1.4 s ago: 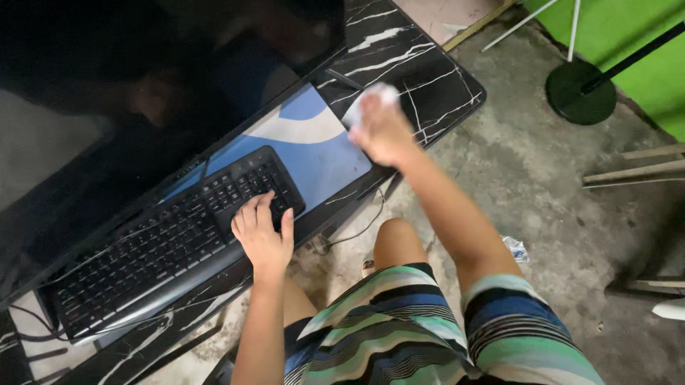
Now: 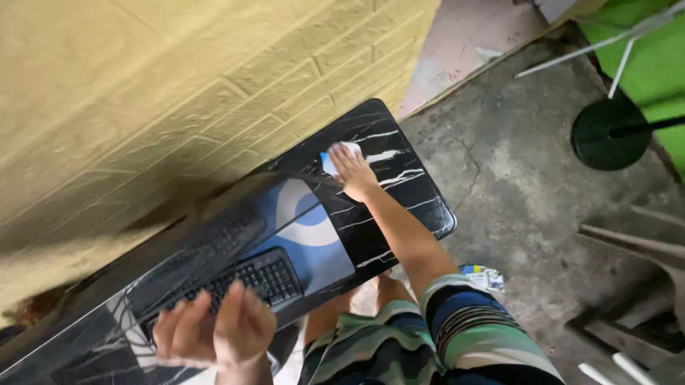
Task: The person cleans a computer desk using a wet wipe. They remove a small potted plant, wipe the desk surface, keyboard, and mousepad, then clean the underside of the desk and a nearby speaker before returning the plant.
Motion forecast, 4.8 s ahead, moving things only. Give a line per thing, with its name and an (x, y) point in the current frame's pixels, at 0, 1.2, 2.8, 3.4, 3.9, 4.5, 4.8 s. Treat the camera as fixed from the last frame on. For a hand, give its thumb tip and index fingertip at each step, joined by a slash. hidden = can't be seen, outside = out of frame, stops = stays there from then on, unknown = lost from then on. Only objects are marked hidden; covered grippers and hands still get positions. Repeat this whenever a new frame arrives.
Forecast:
white wet wipe: (340, 158) (383, 142) (383, 350) (384, 337) (363, 318) (381, 257) (344, 203)
small blue item: (324, 159) hidden outside outside outside hidden hidden
left hand: (243, 291)/(236, 292) (339, 141)/(320, 135) outside outside outside (464, 365)/(456, 376) (419, 337)/(405, 347)
right hand: (335, 175)/(331, 151) (395, 150)/(375, 140) (398, 356)/(373, 361) (391, 347)/(369, 348) (371, 317)/(362, 319) (405, 268)/(377, 266) (366, 219)/(339, 209)

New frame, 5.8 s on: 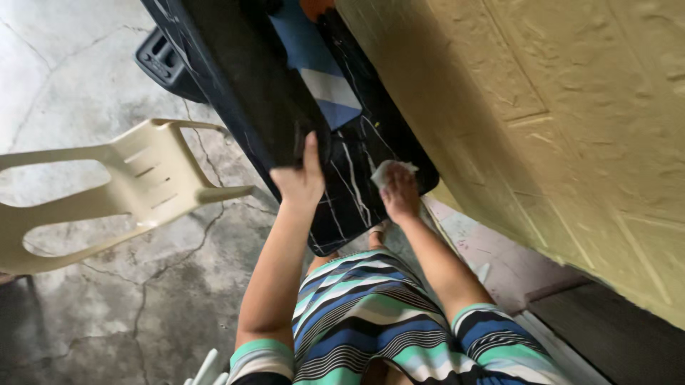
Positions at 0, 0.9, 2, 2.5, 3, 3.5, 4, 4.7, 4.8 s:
white wet wipe: (392, 174) (406, 98) (327, 195) (355, 127) (385, 172) (325, 238) (376, 193) (243, 169) (240, 156)
large black flat-screen monitor: (244, 75) (200, 113) (162, 102) (199, 98) (245, 72) (262, 65) (327, 54) stops
left hand: (311, 135)/(295, 119) (259, 170)/(251, 159) (235, 139)/(208, 124) (257, 132)/(240, 116) (306, 133)/(296, 118) (323, 137)/(263, 115) (312, 183)/(246, 158) (169, 306)/(147, 305) (159, 304)/(139, 303)
right hand: (380, 188)/(386, 166) (400, 100)/(399, 92) (338, 191)/(332, 188) (348, 152)/(349, 132) (379, 188)/(378, 168) (306, 252)/(297, 243) (384, 197)/(376, 189) (242, 178)/(227, 164) (238, 169)/(225, 153)

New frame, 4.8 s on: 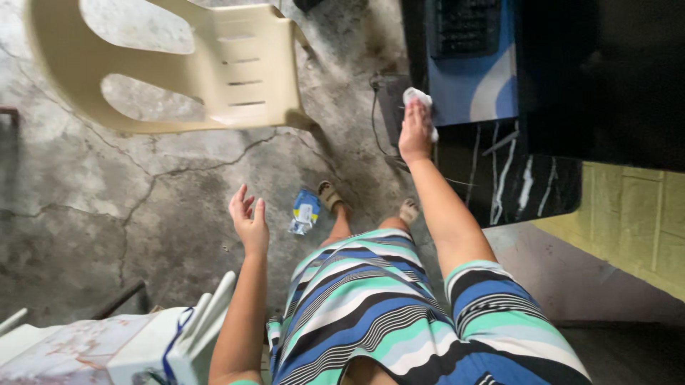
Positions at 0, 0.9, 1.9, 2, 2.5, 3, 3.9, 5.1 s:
white wet wipe: (420, 110) (403, 27) outside outside outside outside outside outside
left hand: (261, 201)/(244, 187) (266, 79)/(261, 69) outside outside outside outside outside outside
right hand: (403, 120)/(410, 98) (371, 48)/(395, 12) outside outside outside outside outside outside

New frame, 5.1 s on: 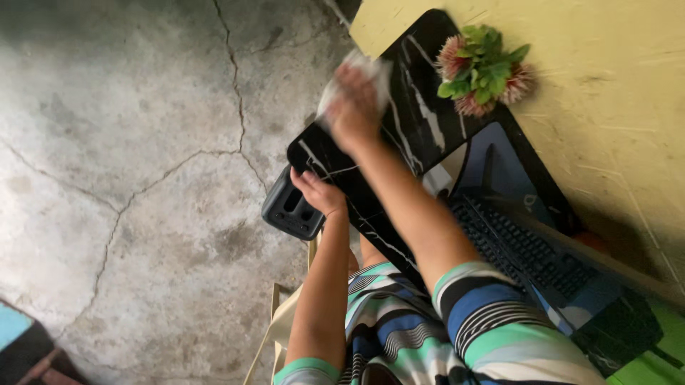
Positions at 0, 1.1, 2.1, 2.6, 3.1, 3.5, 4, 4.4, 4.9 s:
white wet wipe: (356, 88) (399, 144) (471, 127) (389, 117) (404, 183) (506, 156) (512, 126) (440, 44) (496, 86)
small potted plant with pink flowers: (483, 71) (483, 71) (483, 71) (483, 71) (483, 71) (493, 74) (465, 62) (346, 147) (311, 141)
left hand: (306, 173)/(293, 166) (303, 166)/(293, 160) (305, 170)/(292, 166) (305, 170)/(289, 169) (504, 116)/(524, 33) (505, 101)/(516, 32) (489, 95)/(460, 36) (370, 152)/(326, 132) (336, 144)/(288, 142)
right hand: (331, 102)/(346, 65) (381, 151)/(405, 132) (449, 106)/(477, 104) (367, 138)/(380, 109) (409, 165)/(398, 156) (505, 161)/(514, 151) (486, 105)/(519, 104) (411, 39)/(437, 15) (470, 86)/(506, 79)

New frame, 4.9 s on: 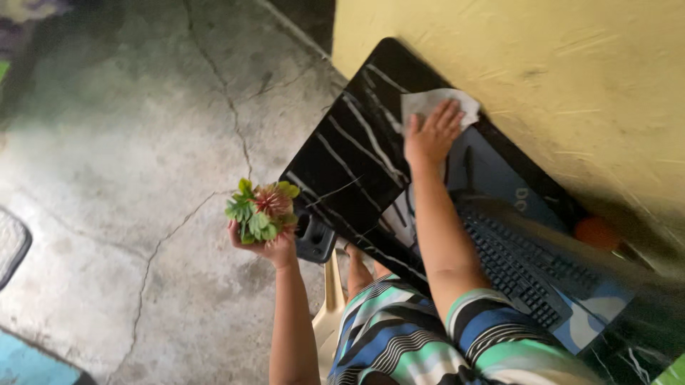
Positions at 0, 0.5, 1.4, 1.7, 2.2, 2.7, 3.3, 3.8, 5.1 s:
white wet wipe: (438, 111) (388, 61) (317, 154) (347, 202) (375, 269) (509, 318) (611, 332) outside outside
small potted plant with pink flowers: (263, 211) (247, 252) (246, 246) (272, 205) (290, 180) (384, 134) stops
large black flat-screen monitor: (583, 273) (583, 273) (583, 273) (583, 273) (583, 273) (583, 273) outside (681, 367) (658, 332)
left hand: (285, 210)/(236, 222) (260, 252)/(223, 262) (255, 257)/(223, 253) (294, 220)/(248, 216) (307, 194)/(267, 195) (361, 202)/(328, 183) (626, 220)/(665, 211) (652, 216)/outside outside
right hand: (413, 116)/(447, 102) (383, 74)/(386, 63) (296, 190)/(293, 160) (340, 231)/(331, 213) (387, 262)/(386, 256) (529, 309)/(531, 301) outside outside outside

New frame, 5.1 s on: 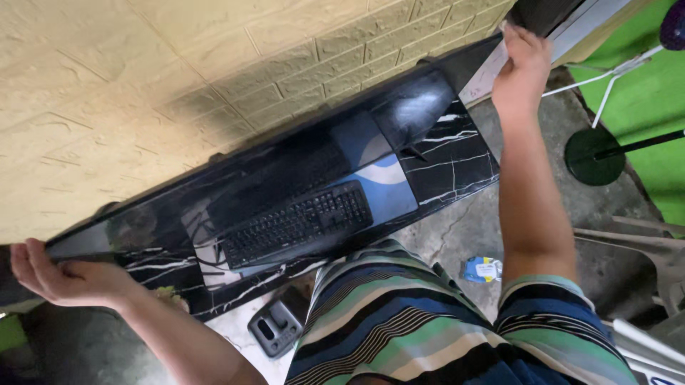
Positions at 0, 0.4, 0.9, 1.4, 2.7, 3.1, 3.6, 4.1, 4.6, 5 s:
white wet wipe: (505, 32) (453, 112) (435, 129) (402, 143) (225, 269) (224, 265) (223, 262) (252, 247) (279, 231) (337, 203)
large black flat-screen monitor: (289, 171) (290, 157) (296, 153) (298, 147) (263, 168) (259, 173) (271, 177) (274, 179) (285, 177) (281, 181)
left hand: (55, 266)/(32, 236) (62, 263)/(50, 251) (39, 269)/(50, 277) (56, 253)/(44, 234) (64, 289)/(27, 264) (63, 292)/(22, 268) (59, 293)/(23, 267) (59, 294)/(24, 269) (57, 287)/(27, 264) (49, 278)/(14, 258)
right hand: (513, 62)/(505, 39) (453, 101)/(453, 100) (437, 102)/(435, 108) (430, 111)/(416, 100) (220, 266)/(218, 258) (195, 263)/(189, 262) (217, 252)/(206, 251) (253, 233)/(244, 236) (278, 215)/(274, 218) (338, 200)/(339, 191)

